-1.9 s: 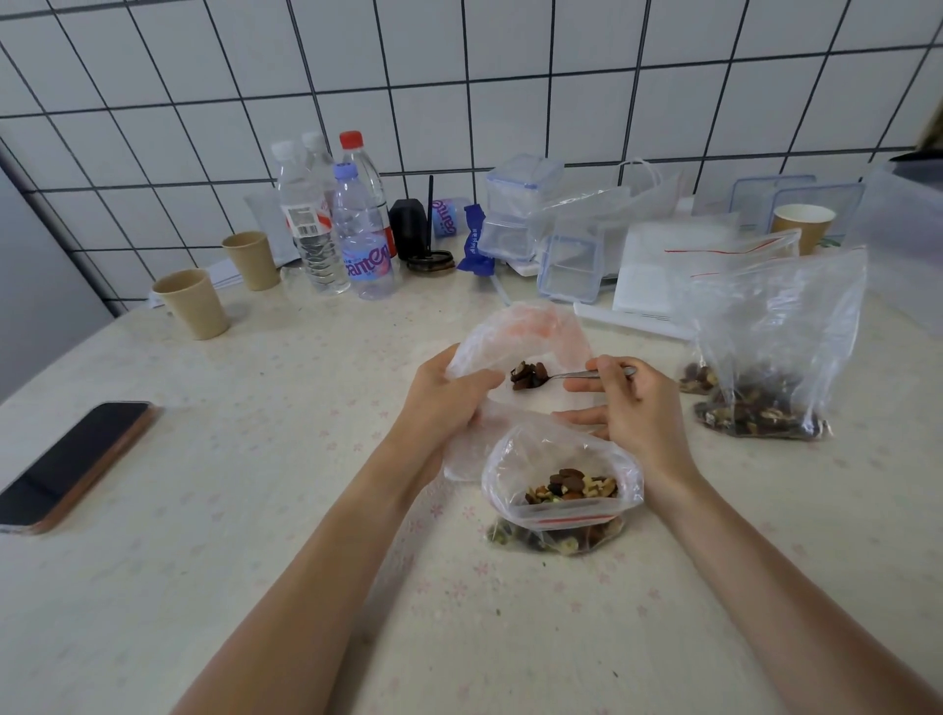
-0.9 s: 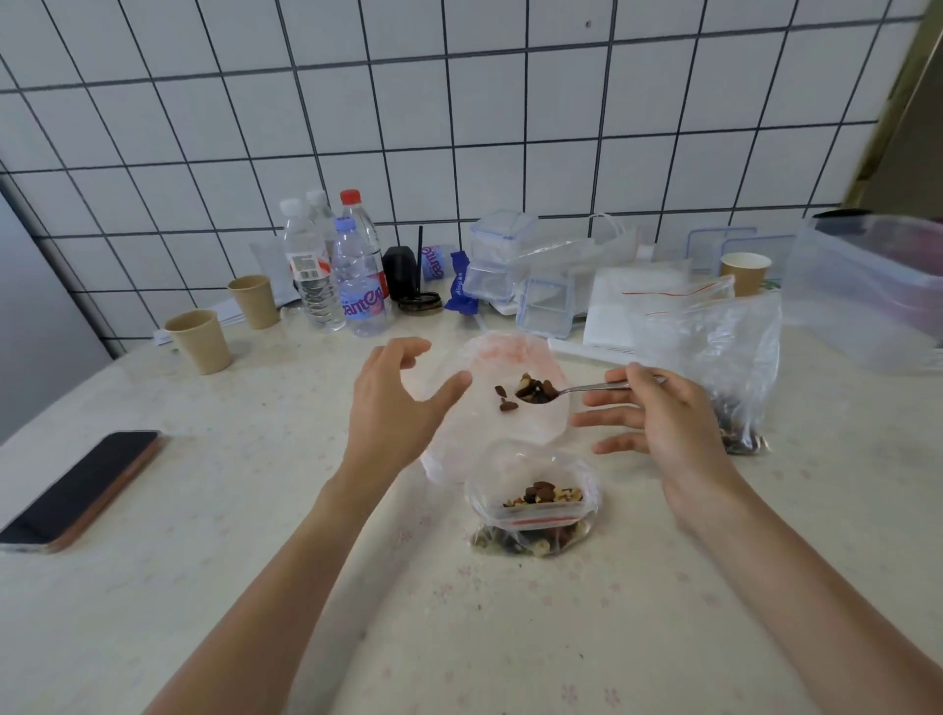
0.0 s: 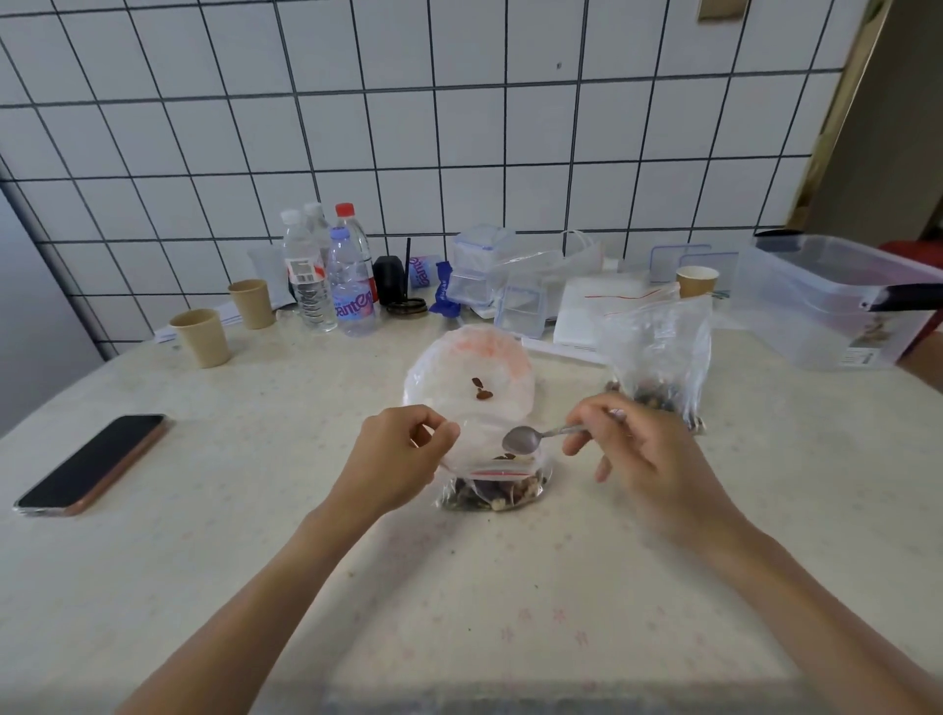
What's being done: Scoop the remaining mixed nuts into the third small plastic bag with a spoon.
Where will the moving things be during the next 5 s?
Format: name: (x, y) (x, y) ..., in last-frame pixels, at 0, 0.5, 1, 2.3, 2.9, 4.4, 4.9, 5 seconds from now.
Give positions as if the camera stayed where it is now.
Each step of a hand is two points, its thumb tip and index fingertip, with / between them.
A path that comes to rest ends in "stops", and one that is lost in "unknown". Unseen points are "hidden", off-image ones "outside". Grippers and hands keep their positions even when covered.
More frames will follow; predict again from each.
metal spoon: (553, 432) (531, 369) (517, 388) (515, 384) (510, 391) (559, 386) (509, 442) (517, 437)
left hand: (456, 422)/(449, 444) (455, 359)/(401, 337) (460, 387)/(444, 383) (448, 360)/(443, 388) (456, 360)/(465, 374) (434, 361)/(418, 355) (453, 420)/(452, 444) (452, 418)/(449, 445)
right hand: (588, 408)/(569, 428) (572, 335)/(554, 362) (545, 356)/(535, 379) (538, 364)/(524, 380) (530, 375)/(515, 389) (606, 360)/(581, 380) (539, 449)/(525, 442) (548, 434)/(532, 436)

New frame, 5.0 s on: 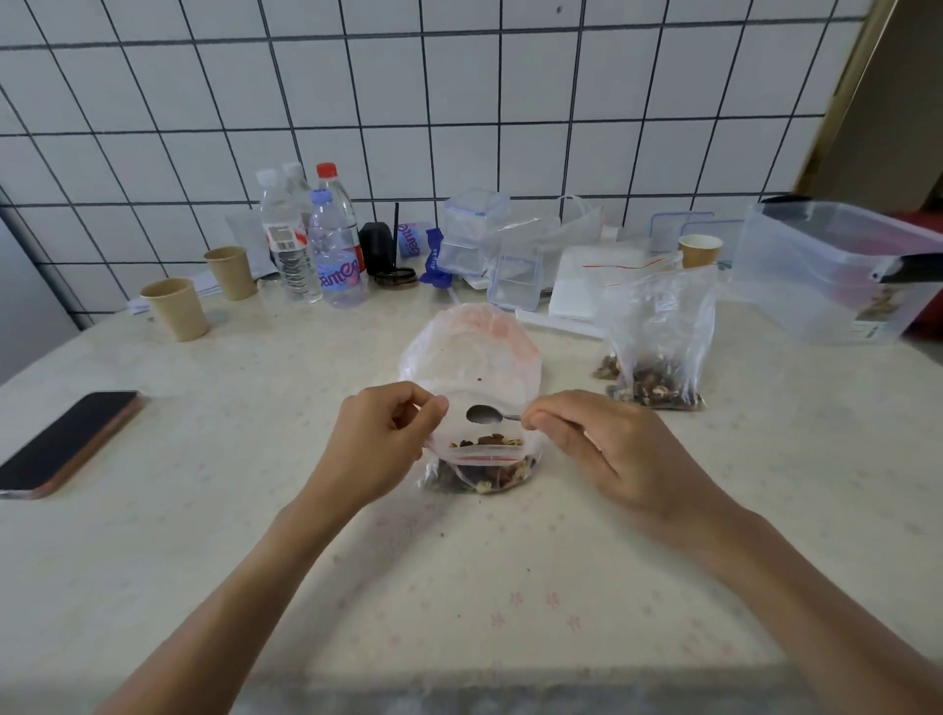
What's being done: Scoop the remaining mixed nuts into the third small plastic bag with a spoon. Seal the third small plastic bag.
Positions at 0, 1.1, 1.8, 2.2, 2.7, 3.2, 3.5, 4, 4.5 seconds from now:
metal spoon: (510, 417) (525, 370) (528, 366) (524, 364) (560, 350) (543, 395) (515, 424) (523, 364) (527, 385)
left hand: (441, 396)/(438, 424) (454, 374)/(445, 380) (466, 348)/(464, 355) (457, 350)/(461, 354) (465, 352)/(432, 318) (418, 378)/(431, 431) (431, 413)/(432, 446) (433, 393)/(438, 435) (432, 410)/(442, 427)
right hand: (543, 415)/(526, 416) (552, 338)/(535, 367) (559, 345)/(539, 363) (554, 347)/(533, 362) (601, 327)/(578, 346) (577, 368)/(557, 389) (548, 424)/(537, 424) (558, 343)/(537, 362) (546, 397)/(542, 413)

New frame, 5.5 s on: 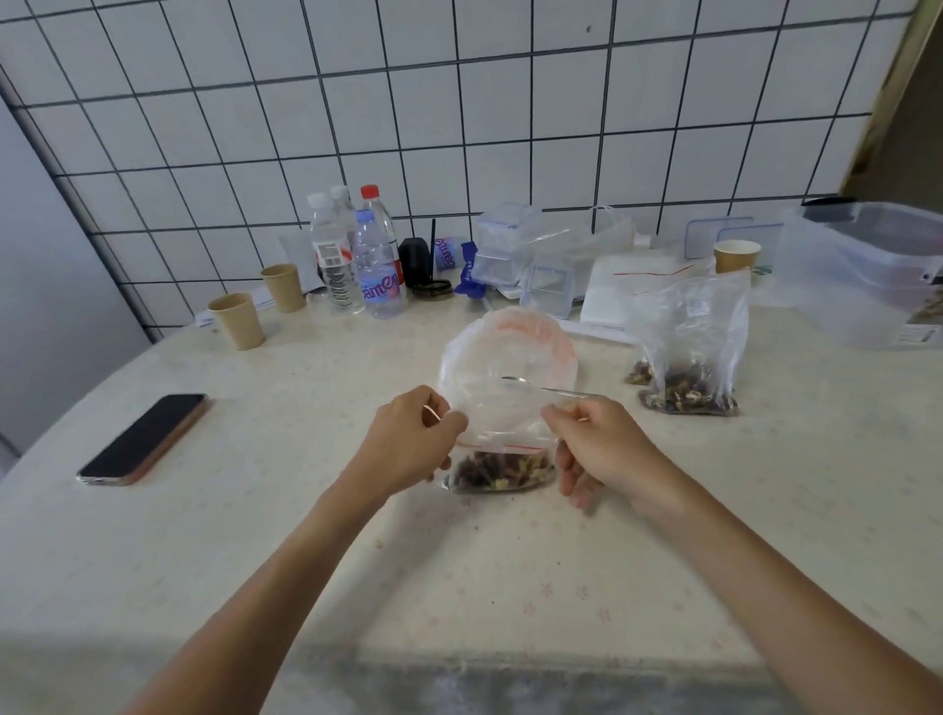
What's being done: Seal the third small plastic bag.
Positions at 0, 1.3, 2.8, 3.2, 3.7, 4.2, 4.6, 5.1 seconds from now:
left hand: (458, 412)/(449, 423) (457, 403)/(461, 428) (473, 397)/(478, 402) (434, 377)/(437, 385) (450, 376)/(457, 379) (446, 373)/(427, 381) (445, 372)/(435, 370) (470, 397)/(479, 370)
right hand: (542, 409)/(550, 435) (539, 406)/(534, 426) (535, 402)/(527, 404) (563, 378)/(564, 381) (555, 384)/(540, 390) (557, 369)/(571, 376) (570, 378)/(573, 363) (527, 417)/(523, 387)

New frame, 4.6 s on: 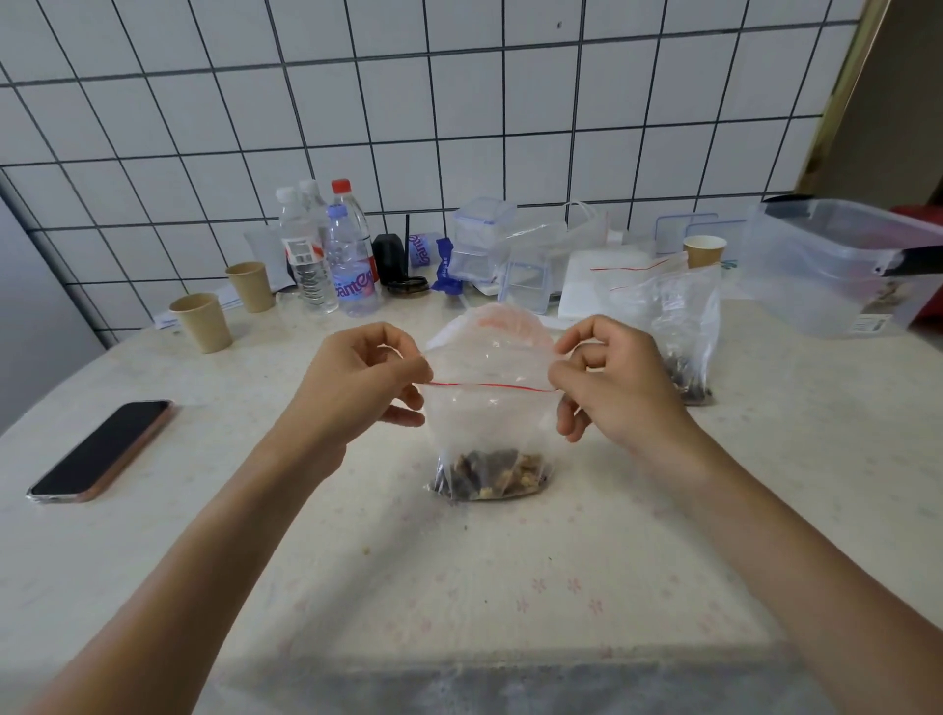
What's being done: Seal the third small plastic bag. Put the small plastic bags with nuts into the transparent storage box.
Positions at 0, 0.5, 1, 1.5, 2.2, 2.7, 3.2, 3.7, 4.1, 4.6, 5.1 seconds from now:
small zip bag of nuts: (489, 432) (489, 435) (488, 412) (484, 431) (477, 436) (637, 376) (682, 352) (682, 381) stops
left hand: (432, 372)/(422, 370) (462, 397)/(468, 369) (446, 360)/(413, 361) (446, 393)/(424, 382) (443, 452)/(448, 455) (518, 433)/(523, 432) (524, 473)/(525, 465) (432, 608)/(448, 583) outside (323, 631)/(355, 624) (688, 521)/(713, 529)
right hand: (558, 374)/(561, 359) (518, 415)/(513, 384) (529, 337)/(548, 334) (520, 369)/(539, 370) (487, 467)/(499, 423) (666, 378)/(640, 404) (713, 363)/(713, 363) (676, 510)/(659, 498) (626, 709)/(605, 698) (768, 649)/(724, 621) outside

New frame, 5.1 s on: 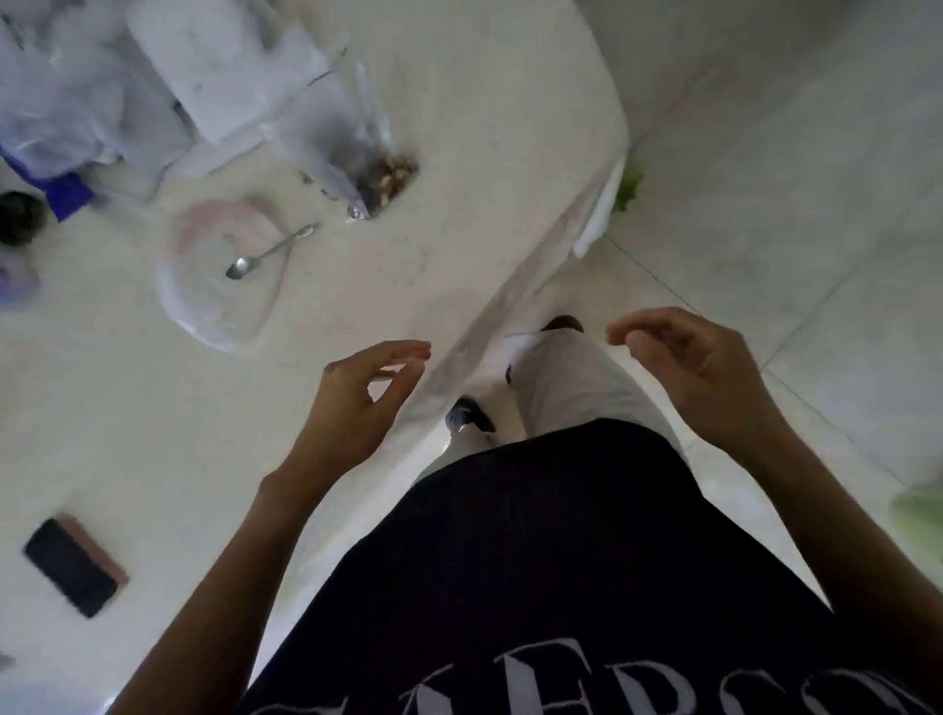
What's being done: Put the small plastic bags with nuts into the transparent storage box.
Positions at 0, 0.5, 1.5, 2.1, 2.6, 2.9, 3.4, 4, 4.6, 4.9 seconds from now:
left hand: (417, 363)/(429, 349) (680, 158)/(699, 146) outside outside outside outside outside outside outside outside
right hand: (630, 341)/(613, 332) outside/(942, 143) outside outside outside outside outside outside outside outside

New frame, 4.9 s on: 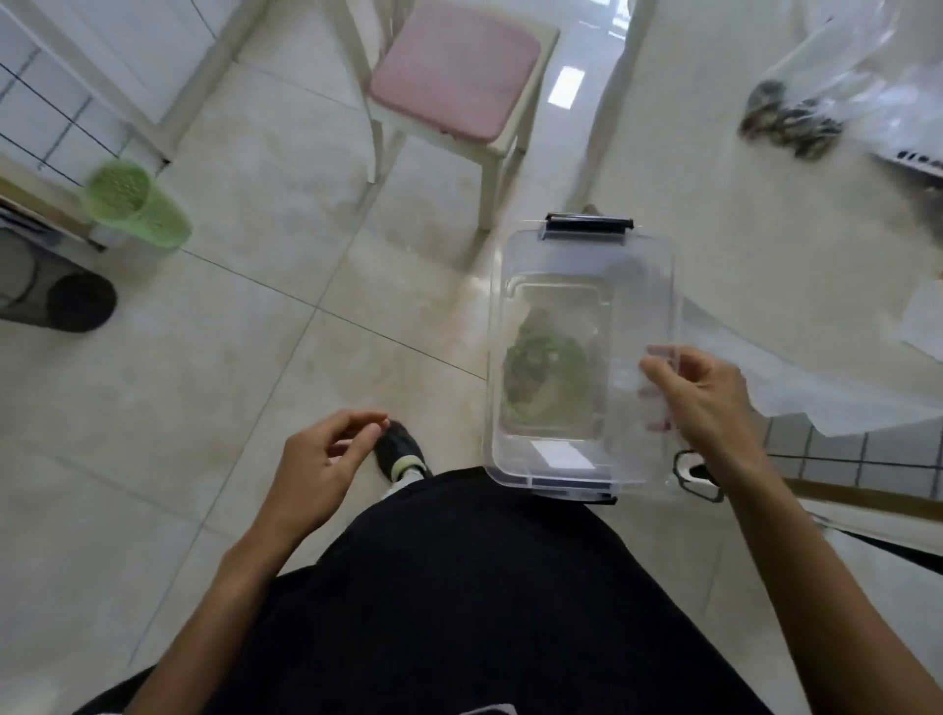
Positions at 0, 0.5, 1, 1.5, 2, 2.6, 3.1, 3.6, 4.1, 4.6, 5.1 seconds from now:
small zip bag of nuts: (803, 77) (803, 77) (803, 77) (803, 77) (803, 77) (803, 77) (803, 77) (806, 70) (775, 48) stops
transparent storage box with black latches: (582, 358) (468, 216) (514, 47) outside (675, 26) (785, 179) (819, 128) stops
left hand: (375, 429)/(389, 419) (241, 237)/(255, 227) (305, 37)/(319, 29) outside outside outside outside outside outside outside outside
right hand: (646, 357)/(645, 347) (514, 220)/(522, 220) (559, 51)/(563, 53) outside (673, 49)/(684, 23) (796, 186)/(771, 207) (908, 74)/(926, 105) (864, 16)/(846, 42) outside/(819, 16) outside outside

